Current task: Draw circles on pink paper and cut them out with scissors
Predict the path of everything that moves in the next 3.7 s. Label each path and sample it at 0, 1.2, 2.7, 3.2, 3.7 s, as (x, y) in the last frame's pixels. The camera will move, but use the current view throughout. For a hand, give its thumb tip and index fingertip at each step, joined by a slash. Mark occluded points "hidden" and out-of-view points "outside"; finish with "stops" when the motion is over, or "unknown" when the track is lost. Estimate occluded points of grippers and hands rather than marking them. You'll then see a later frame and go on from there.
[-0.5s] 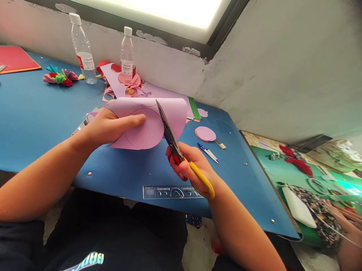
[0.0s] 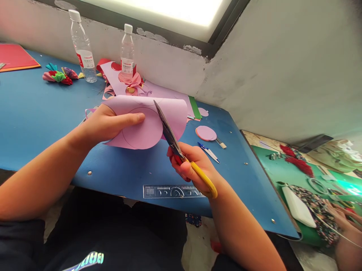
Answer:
pink paper sheet with drawn circle: (148, 126) (147, 130) (146, 131) (144, 132) (154, 114)
left hand: (150, 120)/(148, 114) (149, 126)/(150, 121) (151, 124)/(149, 123) (150, 129)/(142, 124) unknown
right hand: (179, 165)/(169, 162) (177, 167)/(167, 163) (178, 168)/(166, 166) (177, 171)/(168, 168) (182, 156)/(168, 153)

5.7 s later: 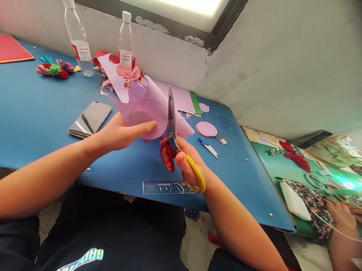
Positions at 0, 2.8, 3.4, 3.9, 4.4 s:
left hand: (165, 124)/(153, 124) (160, 120)/(158, 117) (162, 121)/(155, 114) (157, 119)/(151, 121) (154, 121)/(153, 111)
right hand: (175, 155)/(159, 147) (175, 157)/(162, 152) (177, 157)/(164, 152) (179, 146)/(162, 149) (183, 152)/(161, 154)

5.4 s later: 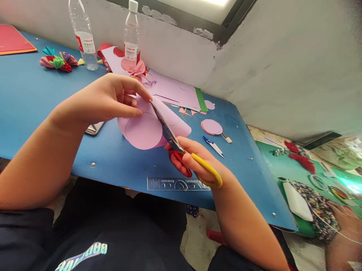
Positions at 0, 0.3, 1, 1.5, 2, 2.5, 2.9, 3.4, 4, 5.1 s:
scissors with red and yellow handles: (175, 144) (173, 146) (173, 154) (172, 155) (173, 155) stops
pink paper sheet with drawn circle: (148, 124) (146, 129) (145, 139) (146, 141) (147, 143) (147, 143) (147, 144) (147, 145) (145, 147) (148, 143)
left hand: (155, 111)/(156, 92) (140, 119)/(154, 112) (135, 128)/(156, 124) (137, 133)/(154, 125) (138, 134)/(156, 127) (138, 135)/(155, 127) (138, 136)/(157, 126) (144, 141)/(156, 126) (138, 140)/(155, 127) (141, 134)/(154, 126)
right hand: (180, 156)/(168, 154) (177, 158)/(168, 158) (182, 167)/(165, 166) (184, 167)/(169, 169) (185, 166)/(168, 169) (185, 167)/(171, 170) (187, 169)/(173, 171) (189, 169)/(172, 170) (188, 172)/(176, 172) (189, 173)/(168, 167)

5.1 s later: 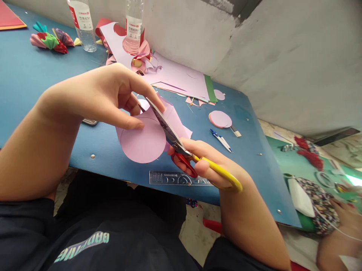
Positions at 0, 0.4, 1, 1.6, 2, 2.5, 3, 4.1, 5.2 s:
scissors with red and yellow handles: (180, 148) (180, 148) (179, 148) (179, 149) (180, 149) (179, 150) (179, 150) (193, 133) (194, 139)
pink paper sheet with drawn circle: (150, 135) (150, 135) (150, 136) (150, 136) (150, 136) (148, 138) (147, 138) (168, 98) (178, 98)
left hand: (143, 124)/(158, 115) (143, 124)/(157, 115) (144, 126)/(163, 119) (144, 128)/(160, 120) (143, 126)/(159, 119) (142, 128)/(163, 120) (143, 136)/(157, 120) (171, 100)/(155, 110) (245, 102)/(178, 99)
right hand: (198, 170)/(172, 161) (198, 170)/(173, 163) (194, 169)/(170, 163) (197, 171)/(177, 168) (197, 170)/(179, 167) (198, 175)/(177, 169) (199, 176)/(183, 169) (210, 159)/(173, 139) (191, 177)/(170, 137)

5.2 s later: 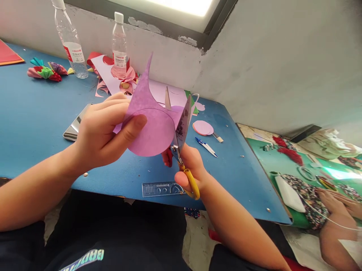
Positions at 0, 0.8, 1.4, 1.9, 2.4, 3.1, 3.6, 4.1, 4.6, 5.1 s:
scissors with red and yellow handles: (176, 151) (172, 150) (170, 151) (171, 151) (171, 150) (171, 149) (171, 149) (171, 149) (173, 147) (172, 145)
pink paper sheet with drawn circle: (153, 124) (152, 126) (150, 128) (150, 128) (149, 126) (146, 123) (145, 121) (144, 120) (148, 116) (150, 117)
left hand: (193, 129)/(155, 123) (142, 115)/(117, 134) (143, 117)/(119, 133) (139, 118)/(117, 131) (143, 118)/(116, 131) (140, 109)/(108, 129) (142, 105)/(106, 125) (139, 100)/(104, 124) (153, 116)/(123, 123) (149, 118)/(128, 126)
right hand: (175, 186)/(158, 151) (174, 184)/(158, 155) (173, 180)/(160, 158) (174, 183)/(158, 155) (174, 181)/(158, 155) (173, 178)/(158, 155) (172, 179)/(158, 155) (173, 179)/(157, 156) (177, 175)/(160, 154) (176, 171)/(158, 151)

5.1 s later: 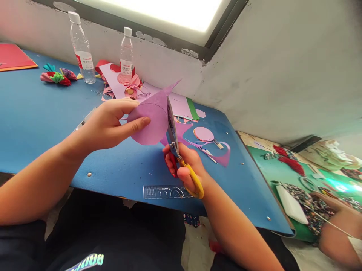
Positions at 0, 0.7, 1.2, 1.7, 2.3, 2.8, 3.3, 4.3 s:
left hand: (155, 122)/(134, 129) (153, 123)/(136, 130) (153, 122)/(133, 129) (152, 119)/(127, 127) (152, 114)/(129, 123) (151, 120)/(121, 126) (154, 120)/(126, 128) (160, 120)/(139, 129)

